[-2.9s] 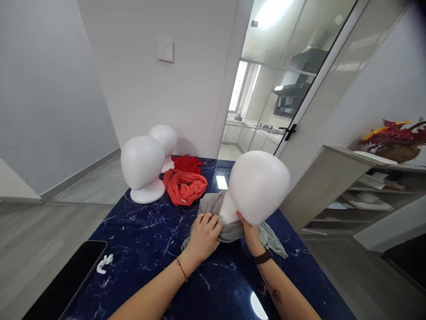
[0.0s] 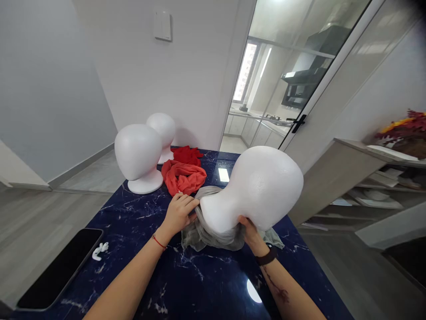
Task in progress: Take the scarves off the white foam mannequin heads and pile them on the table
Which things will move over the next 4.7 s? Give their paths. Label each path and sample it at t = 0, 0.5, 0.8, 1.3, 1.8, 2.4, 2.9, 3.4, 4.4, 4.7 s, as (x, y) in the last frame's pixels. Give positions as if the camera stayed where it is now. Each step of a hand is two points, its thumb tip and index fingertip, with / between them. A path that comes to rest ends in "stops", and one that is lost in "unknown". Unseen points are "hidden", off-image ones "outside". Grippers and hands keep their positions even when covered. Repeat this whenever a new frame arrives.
white foam mannequin head: hidden (268, 186) (298, 192) (357, 203) (333, 198) (165, 190) hidden hidden (111, 190) (113, 191)
gray scarf: (220, 238) (221, 239) (228, 223) (237, 229) (170, 231) (185, 237) stops
left hand: (196, 209)/(200, 205) (207, 224)/(202, 233) (192, 205)/(196, 207) (234, 234)/(236, 226) (175, 226)/(180, 214) (123, 295)/(137, 270) (132, 294)/(142, 266) (133, 293)/(143, 265) (142, 266)/(144, 246) (143, 268)/(147, 250)

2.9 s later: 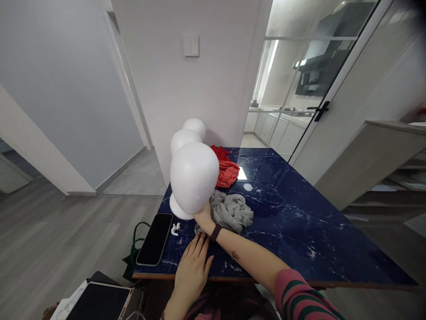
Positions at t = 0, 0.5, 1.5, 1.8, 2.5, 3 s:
left hand: (210, 257)/(211, 238) (210, 256)/(211, 237) (211, 238)/(208, 224) (212, 240)/(210, 227) (214, 239)/(212, 228) (215, 240)/(214, 228)

